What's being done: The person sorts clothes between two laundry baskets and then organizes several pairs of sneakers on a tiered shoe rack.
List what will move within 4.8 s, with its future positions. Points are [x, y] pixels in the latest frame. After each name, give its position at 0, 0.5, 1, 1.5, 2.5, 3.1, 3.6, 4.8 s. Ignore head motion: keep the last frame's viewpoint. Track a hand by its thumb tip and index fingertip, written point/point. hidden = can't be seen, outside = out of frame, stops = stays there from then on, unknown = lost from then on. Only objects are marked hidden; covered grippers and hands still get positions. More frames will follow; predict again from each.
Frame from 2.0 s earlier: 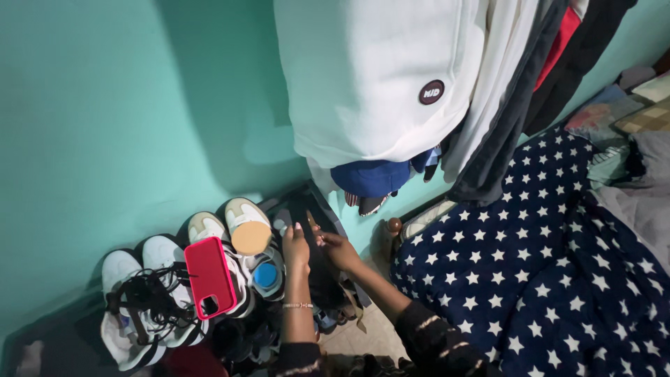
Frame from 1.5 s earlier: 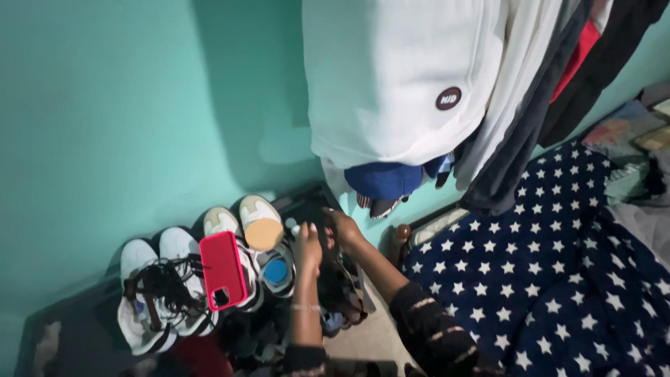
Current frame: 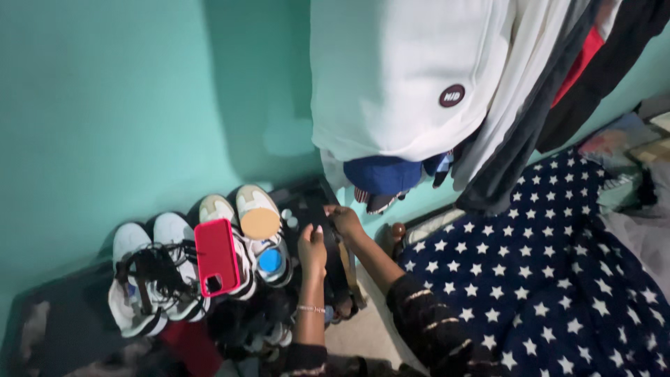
white jar with blue lid: [270, 261] [270, 261] [270, 261] [270, 261] [270, 261] [270, 261] [270, 261] [270, 247]
left hand: [320, 229]/[315, 226] [340, 240]/[337, 241] [341, 239]/[345, 239] [336, 240]/[345, 240] [321, 199]/[328, 203] [331, 213]/[316, 205] [346, 237]/[329, 224] [270, 251]/[258, 230]
right hand: [329, 213]/[322, 210] [353, 236]/[350, 226] [364, 246]/[360, 238] [360, 255]/[355, 246] [334, 254]/[338, 225] [355, 257]/[362, 250] [349, 258]/[360, 235] [301, 254]/[298, 233]

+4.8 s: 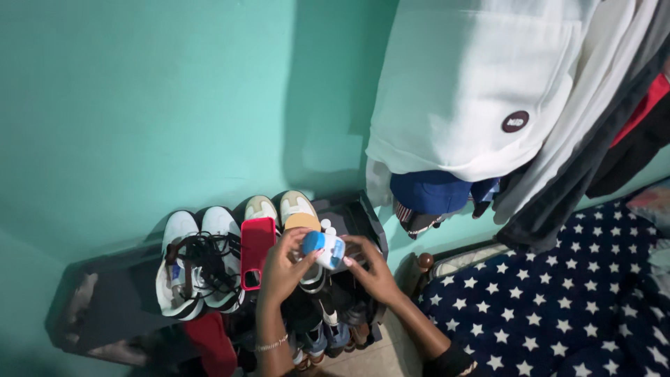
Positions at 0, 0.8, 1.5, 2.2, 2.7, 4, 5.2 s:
white jar with blue lid: [323, 248] [343, 226] [338, 203] [328, 208] [337, 205] stops
small white bottles: [328, 227] [328, 227] [328, 227] [328, 227] [324, 228] [321, 223] [347, 216]
left hand: [319, 254]/[310, 232] [342, 245]/[334, 220] [303, 221]/[289, 200] [285, 236]/[267, 219] [285, 238]/[268, 221] [277, 242]/[260, 225] [264, 254]/[238, 252]
right hand: [346, 262]/[345, 241] [343, 239]/[341, 227] [336, 212]/[335, 186] [330, 216]/[325, 194] [321, 234]/[331, 219] [323, 228]/[325, 217] [296, 245]/[297, 222]

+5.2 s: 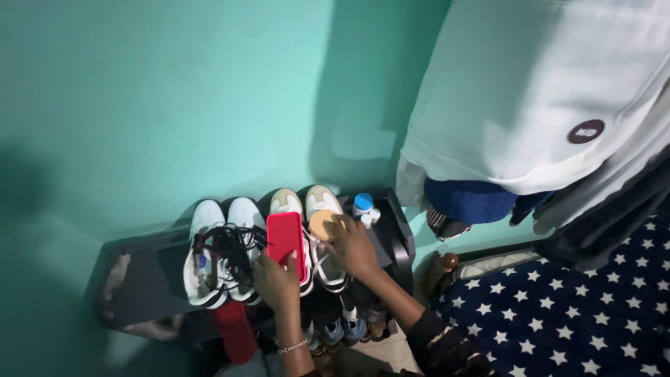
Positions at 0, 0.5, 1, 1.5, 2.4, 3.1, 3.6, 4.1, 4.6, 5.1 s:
round tan disc: [325, 224] [370, 243] [494, 319] [571, 366] outside stops
red phone case: [285, 243] [313, 234] [500, 295] [564, 356] [570, 372] stops
tangled bundle of black cords: [228, 251] [228, 251] [228, 251] [228, 251] [228, 251] [250, 249] [246, 255] [248, 248] [247, 253] [254, 259]
left hand: [293, 254]/[266, 251] [306, 252]/[299, 249] [496, 308]/[487, 294] [555, 372]/[546, 347] [344, 304]/[336, 295] [239, 247]/[231, 247] [214, 237]/[213, 234] [252, 249]/[214, 255] [245, 249]/[236, 246] [230, 245]/[231, 237]
right hand: [327, 247]/[328, 223] [390, 240]/[380, 239] [528, 327]/[520, 314] outside [407, 311]/[395, 310] [398, 304]/[387, 304] [370, 312]/[360, 307] [377, 316]/[368, 317] [399, 307]/[391, 309] [395, 310]/[386, 311]

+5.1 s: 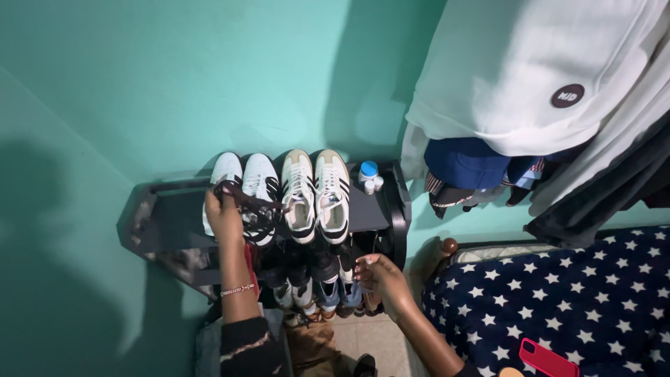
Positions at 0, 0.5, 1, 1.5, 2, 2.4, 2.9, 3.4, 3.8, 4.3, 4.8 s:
tangled bundle of black cords: [249, 208] [250, 211] [247, 212] [357, 256] [476, 279] [567, 354] [552, 364] stops
white sneaker with black stripes: [223, 191] [223, 191] [223, 191] [223, 191] [223, 191] [223, 191] [223, 191] [223, 191] [223, 191] [213, 205] [155, 225]
white sneaker with black stripes: [260, 196] [260, 196] [260, 196] [260, 196] [260, 196] [260, 196] [260, 196] [260, 196] [260, 196] [251, 205] [194, 217]
left hand: [228, 189]/[230, 183] [251, 207]/[243, 207] [253, 205]/[247, 207] [358, 232]/[359, 229] [490, 263]/[501, 261] [577, 349]/[583, 354] [500, 316]/[507, 317] [417, 271]/[419, 268] [298, 253]/[290, 245] [226, 253]/[216, 236] [170, 270]/[160, 258]
right hand: [370, 262]/[361, 263] [368, 261]/[359, 264] [368, 263]/[360, 264] [353, 287]/[385, 231] [521, 298]/[514, 280] outside/[632, 361] [625, 365]/[653, 365] [456, 262]/[453, 255] [316, 266]/[309, 251] [254, 255]/[249, 240] [212, 259]/[197, 248]

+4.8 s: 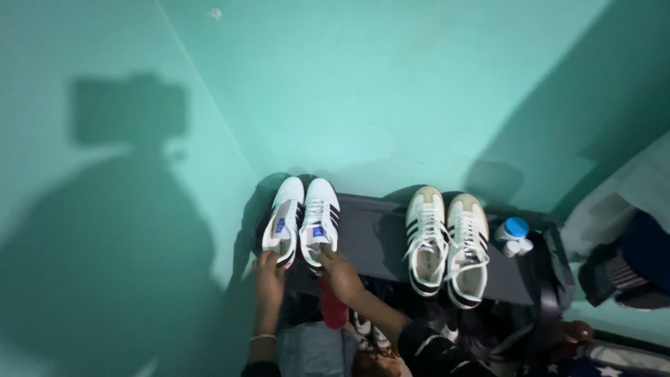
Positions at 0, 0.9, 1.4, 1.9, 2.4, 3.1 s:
white sneaker with black stripes: [283, 221] [275, 219] [280, 219] [299, 226] stops
white sneaker with beige toe: [426, 240] [426, 240] [426, 240] [426, 240] [436, 239] [356, 223]
white sneaker with beige toe: [467, 249] [467, 249] [467, 249] [467, 249] [477, 252] [397, 235]
left hand: [284, 268]/[279, 254] [273, 267]/[266, 254] [280, 265]/[268, 247] [352, 257]/[331, 243] [455, 311]/[448, 287] [364, 283]/[363, 267]
right hand: [328, 272]/[317, 258] [297, 312]/[304, 274] [370, 320]/[373, 296] [557, 280]/[545, 277] [470, 323]/[482, 295] [398, 296]/[398, 274]

